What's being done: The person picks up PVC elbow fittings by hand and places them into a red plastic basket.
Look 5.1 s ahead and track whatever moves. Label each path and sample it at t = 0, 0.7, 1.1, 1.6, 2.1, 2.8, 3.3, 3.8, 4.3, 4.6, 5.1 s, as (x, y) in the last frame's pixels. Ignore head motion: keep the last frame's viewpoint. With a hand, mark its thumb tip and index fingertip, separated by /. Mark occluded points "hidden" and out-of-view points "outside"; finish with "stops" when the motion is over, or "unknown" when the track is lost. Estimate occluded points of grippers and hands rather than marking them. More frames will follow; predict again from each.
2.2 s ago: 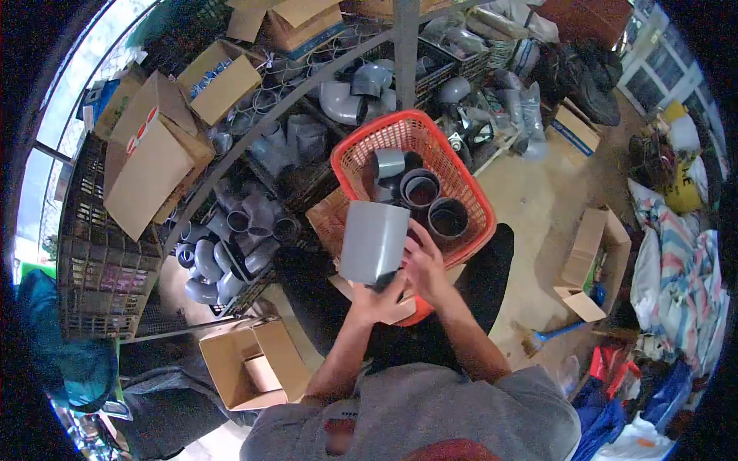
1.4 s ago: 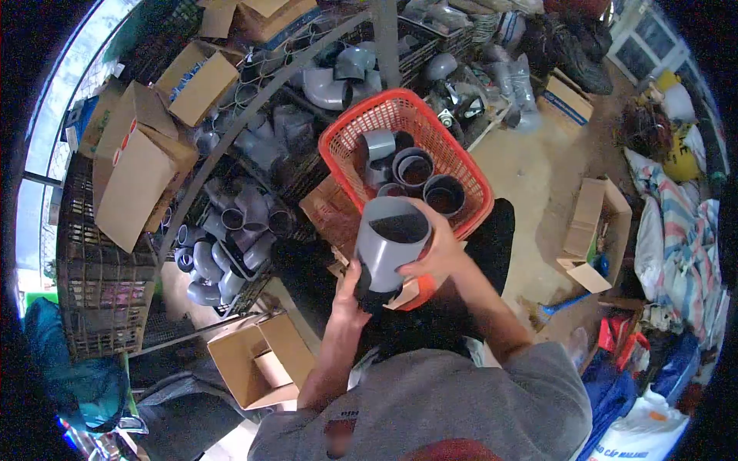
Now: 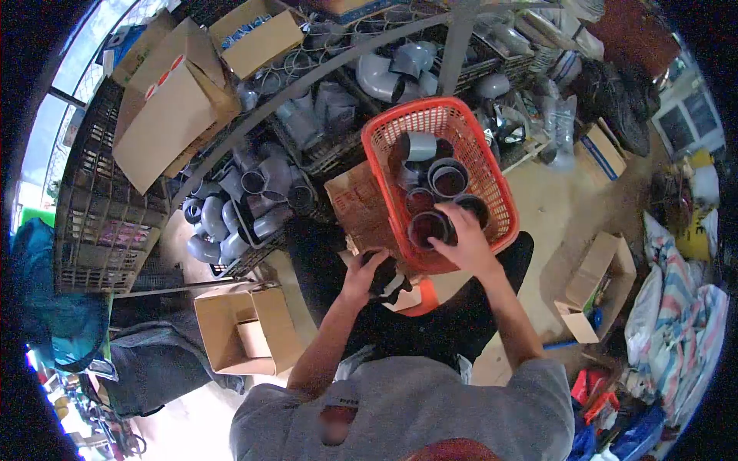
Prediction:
black cloth with a pale stripe: (385, 275) (420, 237) (420, 227) (410, 235) (414, 231) (405, 222) (381, 202) (382, 217) (402, 202) (403, 204) (350, 214)
left hand: (384, 253)/(387, 251) (371, 219)/(375, 216) (356, 213)/(360, 209) (386, 235)/(380, 228) (391, 228)/(385, 225) (353, 213)/(360, 213) (338, 199)/(336, 196) (359, 220)/(355, 214) (378, 223)/(393, 224) (368, 216)/(377, 211) (331, 213)/(350, 209)
right hand: (437, 245)/(441, 206) (468, 228)/(470, 241) (478, 223)/(476, 217) (432, 233)/(440, 213) (443, 227)/(451, 217) (451, 212)/(454, 197) (435, 197)/(443, 190) (395, 202)/(398, 195) (418, 187)/(421, 173) (420, 186)/(428, 174) (352, 208)/(356, 189)

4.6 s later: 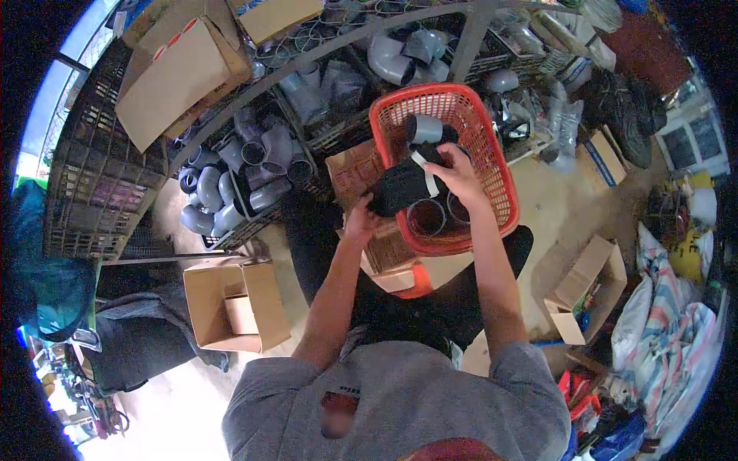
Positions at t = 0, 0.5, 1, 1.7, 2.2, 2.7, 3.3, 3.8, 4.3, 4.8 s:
black cloth with a pale stripe: (406, 183) (354, 186) (386, 177) (507, 210) (449, 192) (461, 162) (468, 204) (453, 229) (432, 226) (443, 228)
blue-gray PVC pipe coupling: hidden hidden hidden hidden (298, 75) (304, 82) (324, 171) (372, 235) (364, 255) (383, 198)
left hand: (369, 193)/(378, 189) (334, 185)/(354, 182) (377, 194)/(370, 176) (313, 125)/(315, 126) (294, 82)/(284, 83) (307, 89)/(297, 87) (322, 175)/(306, 183) (369, 203)/(361, 198) (393, 208)/(377, 211) (353, 145)/(358, 176)
right hand: (426, 165)/(435, 154) (358, 179)/(363, 161) (438, 183)/(417, 176) (522, 228)/(517, 210) (495, 208)/(480, 195) (484, 156)/(465, 152) (499, 207)/(480, 192) (491, 205)/(462, 188) (469, 214)/(443, 202) (467, 208)/(441, 190)

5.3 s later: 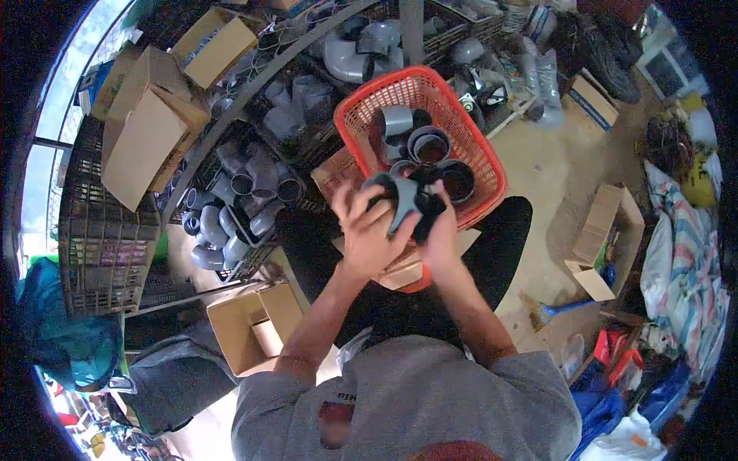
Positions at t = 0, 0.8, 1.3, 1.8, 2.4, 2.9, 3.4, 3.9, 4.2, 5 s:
black cloth with a pale stripe: (424, 210) (396, 209) (424, 210) (435, 220) (417, 226) (389, 232) (403, 217) (404, 222) (408, 224) (469, 192)
blue-gray PVC pipe coupling: (392, 202) (407, 250) (395, 211) (404, 235) (379, 193) (386, 184) (382, 198) (393, 203) (382, 202) (406, 121)
left hand: (418, 218)/(400, 210) (395, 215)/(390, 238) (366, 185)/(362, 178) (403, 239)/(383, 190) (395, 219)/(350, 159) (353, 193)/(384, 183) (368, 206)/(364, 204) (363, 215)/(373, 212) (372, 233)/(376, 207) (382, 108)/(391, 107)
right hand: (435, 187)/(417, 177) (409, 201)/(408, 187) (423, 204)/(408, 197) (451, 203)/(424, 195) (436, 198)/(411, 187) (386, 235)/(389, 222) (389, 232)/(395, 220) (387, 236)/(391, 225) (402, 218)/(392, 221) (477, 202)/(469, 194)

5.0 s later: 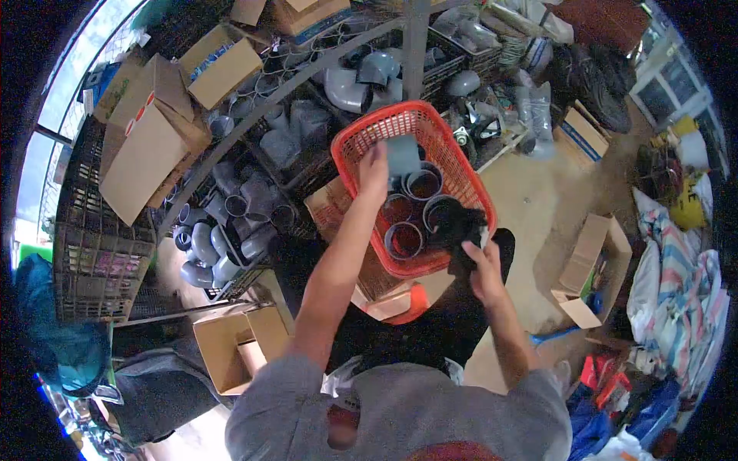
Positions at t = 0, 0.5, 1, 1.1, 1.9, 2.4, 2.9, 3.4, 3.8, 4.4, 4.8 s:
black cloth with a pale stripe: (460, 232) (487, 247) (487, 219) (502, 241) (490, 215) (442, 230) (387, 249) (402, 263) (427, 269) (404, 287) (400, 250)
blue-gray PVC pipe coupling: (401, 156) (419, 150) stops
gray PVC pipe coupling: hidden hidden hidden hidden (279, 118) (315, 214) (358, 255) (359, 266) (378, 283) (383, 245) (385, 276)
left hand: (380, 144)/(388, 142) (328, 152)/(334, 148) (287, 134)/(284, 134) (279, 133)/(279, 126) (281, 127)/(278, 121) (287, 201)/(285, 193) (319, 223)/(308, 234) (308, 229)/(296, 238) (313, 231)/(310, 245) (337, 224)/(340, 231) (382, 250)/(370, 265)
right hand: (467, 242)/(460, 234) (501, 256)/(491, 243) (512, 220)/(500, 207) (519, 243)/(510, 230) (509, 216)/(491, 207) (436, 234)/(441, 231) (389, 266)/(388, 247) (391, 289)/(397, 255) (409, 284)/(396, 264) (417, 251)/(392, 250) (404, 265)/(403, 253)

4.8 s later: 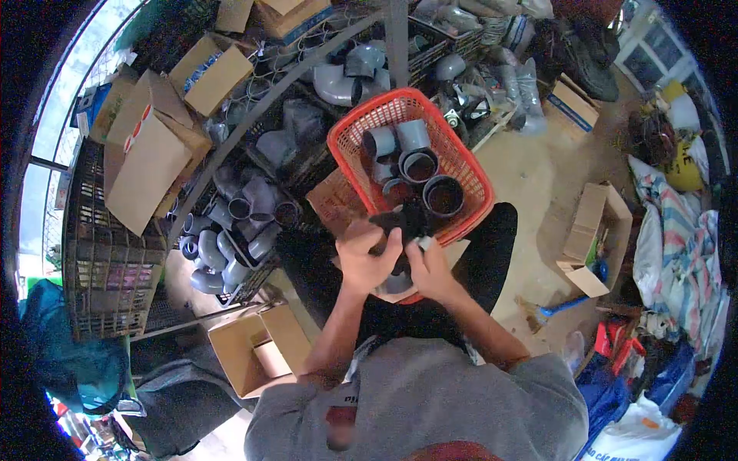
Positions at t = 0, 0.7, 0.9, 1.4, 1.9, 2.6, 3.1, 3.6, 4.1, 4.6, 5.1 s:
black cloth with a pale stripe: (404, 228) (413, 223) (420, 226) (424, 220) (394, 251) (520, 227) (498, 222) (481, 210) (492, 218) (495, 223) (479, 189)
gray PVC pipe coupling: (392, 256) (380, 245) (374, 219) (403, 202) (391, 217) (435, 178) (444, 192) stops
large PVC tee fitting in clear plastic wrap: (291, 134) (291, 134) (291, 134) (291, 134) (291, 134) (291, 134) (291, 134) (291, 134) (294, 135) (283, 124) (262, 147)
left hand: (386, 227)/(377, 243) (347, 205)/(348, 230) (339, 195)/(341, 214) (368, 184)/(378, 195) (348, 194)/(353, 195) (450, 189)/(441, 187) (439, 203)/(438, 200) (294, 179)/(290, 175) (276, 160)/(270, 140) (267, 147)/(267, 134) (236, 179)/(224, 170)
right hand: (409, 241)/(406, 231) (403, 229)/(389, 216) (414, 218)/(389, 215) (422, 226)/(421, 222) (374, 275)/(368, 250) (524, 228)/(513, 222) (502, 230)/(498, 225) (481, 212)/(483, 209) (493, 214)/(501, 220) (501, 221)/(510, 223) (482, 190)/(506, 175)

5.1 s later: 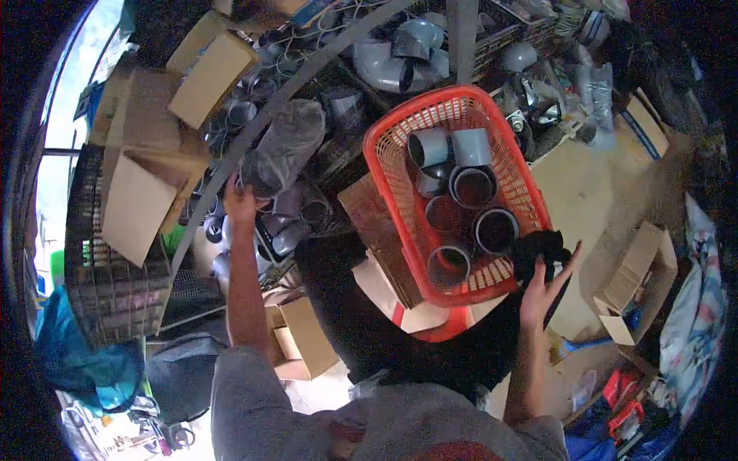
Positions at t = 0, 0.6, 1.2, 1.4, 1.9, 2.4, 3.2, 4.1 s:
black cloth with a pale stripe: (540, 254) (472, 259) (445, 267) (437, 269) (415, 274) (455, 275) (512, 342) (380, 242)
large PVC tee fitting in clear plastic wrap: (283, 148) (393, 286) (492, 353) (483, 359) (477, 368) (471, 377) (461, 381) (454, 319)
left hand: (252, 184)/(238, 171) (332, 311)/(316, 278) (369, 315)/(395, 297) (405, 332)/(412, 296) (397, 290)/(397, 272) (452, 305)/(456, 265) (491, 367)/(531, 349) (410, 250)/(407, 223)
right hand: (543, 257)/(576, 243) (492, 273)/(487, 233) unknown

